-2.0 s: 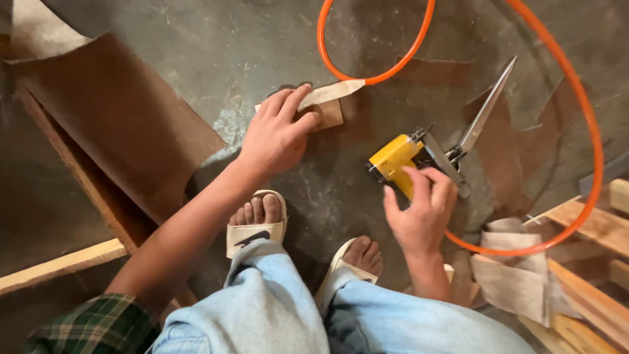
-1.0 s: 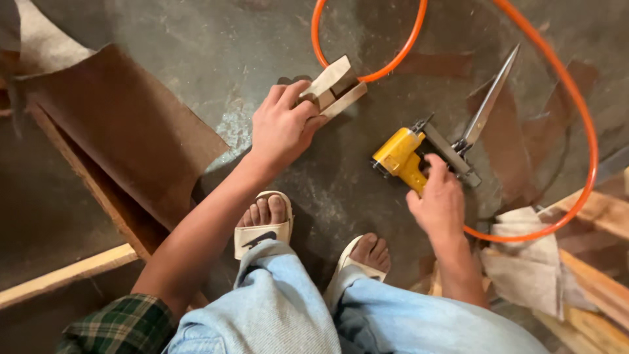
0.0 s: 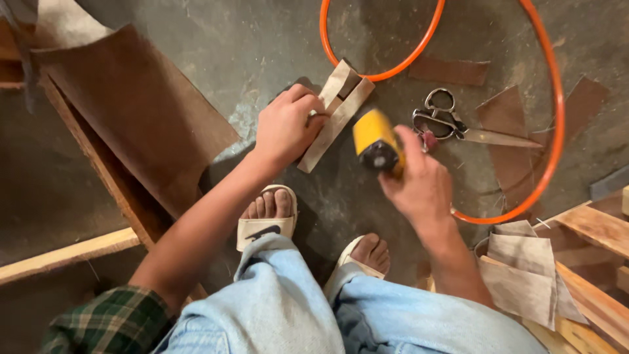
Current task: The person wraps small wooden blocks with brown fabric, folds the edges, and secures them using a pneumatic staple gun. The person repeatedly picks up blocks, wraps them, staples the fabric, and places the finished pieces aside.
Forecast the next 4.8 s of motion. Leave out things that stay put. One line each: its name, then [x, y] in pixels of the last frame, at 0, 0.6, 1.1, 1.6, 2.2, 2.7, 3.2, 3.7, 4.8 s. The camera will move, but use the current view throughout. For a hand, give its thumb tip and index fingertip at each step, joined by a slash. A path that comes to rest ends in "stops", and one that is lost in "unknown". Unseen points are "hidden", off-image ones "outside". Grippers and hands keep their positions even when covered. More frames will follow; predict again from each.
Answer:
yellow pneumatic staple gun: [383, 146] [410, 127] [410, 127] [410, 127] [410, 127] [402, 115] [359, 142] [348, 137] [407, 133]
short fabric-wrapped wooden block: [329, 110] [311, 144] [298, 155] [297, 167] [305, 171] [309, 133] [313, 128] [309, 127] [318, 126]
left hand: [323, 117]/[320, 113] [292, 148]/[291, 131] [284, 153]/[288, 140] [295, 151]/[299, 148] [294, 180]/[309, 145] [305, 158]/[315, 130] [307, 161]/[316, 131] [307, 161]/[317, 134] [284, 147]/[269, 147]
right hand: [378, 173]/[396, 133] [320, 153]/[330, 138] [317, 162]/[315, 149] [311, 149]/[303, 136] [315, 187]/[312, 176] [404, 152]/[428, 112] [354, 165]/[353, 171] [343, 158]/[343, 154] [326, 200]/[329, 179]

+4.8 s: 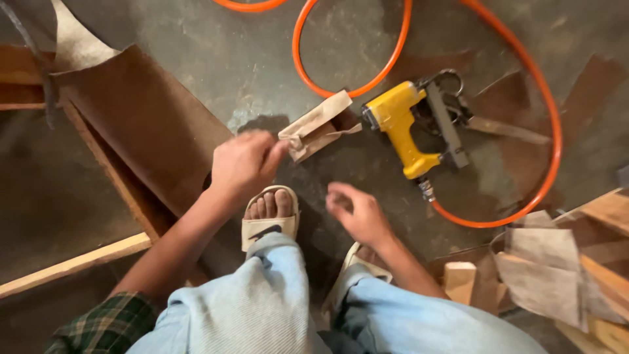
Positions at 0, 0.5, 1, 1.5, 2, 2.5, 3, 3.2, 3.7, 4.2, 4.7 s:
yellow pneumatic staple gun: [408, 126] [408, 126] [408, 126] [408, 126] [408, 126] [409, 116] [362, 155] [360, 160] [344, 156] [352, 151] [410, 155]
short fabric-wrapped wooden block: [317, 126] [303, 152] [300, 161] [301, 169] [311, 157] [317, 145] [314, 143] [316, 144] [311, 145] [314, 147] [386, 227]
left hand: [284, 148]/[271, 149] [283, 162]/[283, 142] [291, 156]/[296, 143] [290, 159]/[311, 115] [305, 180]/[309, 143] [319, 175]/[319, 142] [310, 175]/[317, 148] [310, 178]/[318, 151] [311, 180]/[318, 156] [305, 191]/[290, 157] [362, 254]/[383, 216]
right hand: [330, 198]/[333, 178] [321, 161]/[326, 146] [317, 159]/[316, 150] [315, 154]/[314, 153] [311, 178]/[309, 163] [404, 156]/[434, 108] [355, 180]/[360, 184] [354, 184]/[358, 176] [344, 182]/[342, 157] [343, 179]/[354, 141] [367, 228]/[371, 198]

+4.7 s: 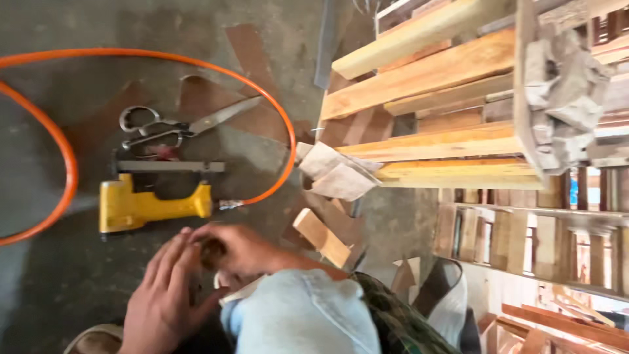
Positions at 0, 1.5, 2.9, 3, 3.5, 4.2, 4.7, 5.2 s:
yellow pneumatic staple gun: [157, 200] [157, 200] [157, 200] [157, 200] [157, 200] [100, 204] [157, 205] [107, 234]
long wooden block: [321, 237] [321, 237] [315, 221] [311, 223] outside outside [76, 265] [50, 228]
brown rectangular fabric piece: [329, 226] [329, 226] [318, 226] [301, 222] outside outside outside [68, 255]
left hand: [214, 292]/[192, 253] [185, 318]/[174, 301] [182, 337]/[175, 315] [176, 321]/[163, 300] outside outside [101, 279]/[73, 245] [37, 331]/outside
right hand: [192, 274]/[179, 244] [572, 170]/[583, 154] [304, 243]/[316, 218] [302, 234]/[310, 211] outside [139, 214]/[128, 192] [192, 222]/[183, 189] [136, 222]/[84, 191]

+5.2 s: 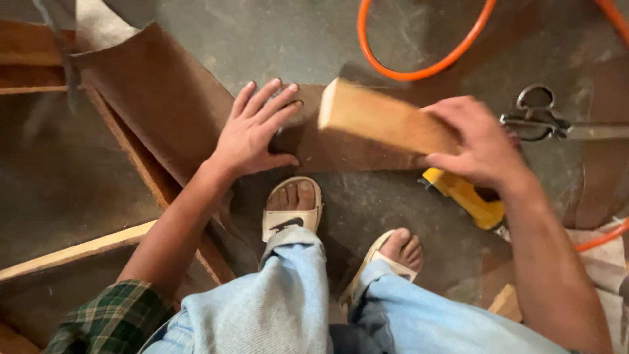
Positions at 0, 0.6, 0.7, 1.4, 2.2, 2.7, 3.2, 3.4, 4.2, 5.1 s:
yellow pneumatic staple gun: [464, 195] [464, 195] [464, 195] [479, 186] [472, 185] [472, 185] [472, 185] [479, 185] [432, 143] [347, 170]
long wooden block: [388, 120] [366, 131] [365, 132] [369, 133] [358, 132] [364, 135] [367, 140] [376, 124] [365, 131] [371, 134]
brown rectangular fabric piece: [354, 138] [359, 121] [359, 122] [358, 119] [355, 119] [355, 124] [361, 125] [367, 112] [363, 116] [364, 118]
left hand: [292, 160]/[296, 102] [293, 163]/[299, 103] [293, 162]/[298, 102] [317, 151]/[331, 120] [305, 148]/[320, 108] [319, 160]/[321, 117] [348, 149]/[358, 122] [353, 142]/[360, 110] [332, 177]/[352, 142] [294, 173]/[290, 149]
right hand: [414, 161]/[416, 107] [398, 151]/[391, 107] [403, 151]/[400, 103] [463, 208]/[482, 195] [363, 92]/[362, 45] [365, 100]/[357, 88] [444, 187]/[464, 180] [474, 213]/[496, 195] [418, 165]/[425, 151] [346, 190]/[357, 170]

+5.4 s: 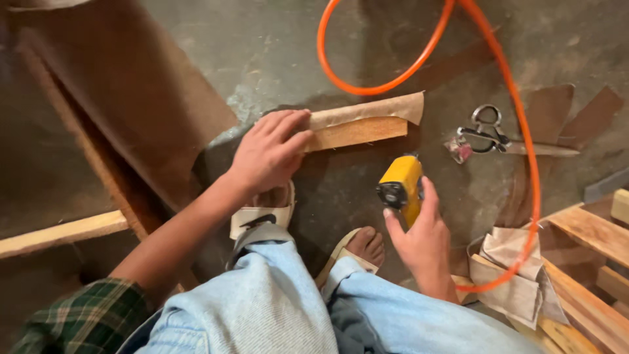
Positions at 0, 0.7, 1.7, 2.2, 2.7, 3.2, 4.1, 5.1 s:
yellow pneumatic staple gun: [403, 192] [403, 204] [421, 153] [397, 157] [340, 180] [435, 171] [450, 177] [450, 177]
long wooden block: [349, 133] [347, 130] [357, 117] [358, 116] [357, 116] [355, 118] [354, 132] [350, 130]
brown rectangular fabric piece: [344, 117] [344, 114] [358, 107] [355, 108] [358, 109] [353, 113] [357, 124] [341, 141]
left hand: [299, 153]/[305, 132] [313, 165]/[321, 136] [346, 133]/[341, 123] [343, 125]/[342, 119] [341, 123]/[341, 115] [309, 169]/[323, 117] [329, 139]/[349, 91] [363, 99]/[401, 65]
right hand: [387, 214]/[424, 180] [345, 153]/[349, 153] [409, 177]/[419, 172] [393, 176]/[402, 165] [341, 205]/[349, 173] [395, 196]/[432, 165] [370, 135]/[394, 106] [381, 81]/[385, 84]

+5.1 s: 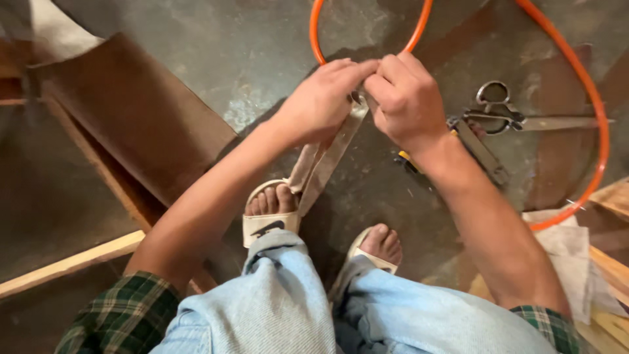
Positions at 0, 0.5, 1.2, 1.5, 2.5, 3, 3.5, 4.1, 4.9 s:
yellow pneumatic staple gun: [447, 157] [447, 157] [464, 129] [446, 114] [428, 103] [443, 137] [456, 163] stops
long wooden block: [339, 128] [345, 148] [351, 137] [349, 141] [345, 138] [351, 129] [372, 126] [331, 137] [325, 146]
brown rectangular fabric piece: [332, 140] [338, 158] [346, 145] [344, 149] [341, 145] [348, 132] [376, 117] [336, 121] [330, 133]
left hand: [351, 95]/[383, 55] [373, 150]/[396, 91] [369, 153]/[384, 100] [370, 154]/[386, 102] [374, 150]/[384, 103] [334, 177]/[339, 133] [307, 166]/[326, 137] [306, 153]/[309, 112] [333, 132]/[329, 116]
right hand: [356, 74]/[359, 77] [375, 141]/[379, 119] [454, 155]/[459, 135] [457, 123]/[444, 104] [453, 111]/[418, 83] [450, 166]/[454, 111] [354, 161]/[349, 140] [351, 149]/[367, 113] [348, 138]/[351, 126]

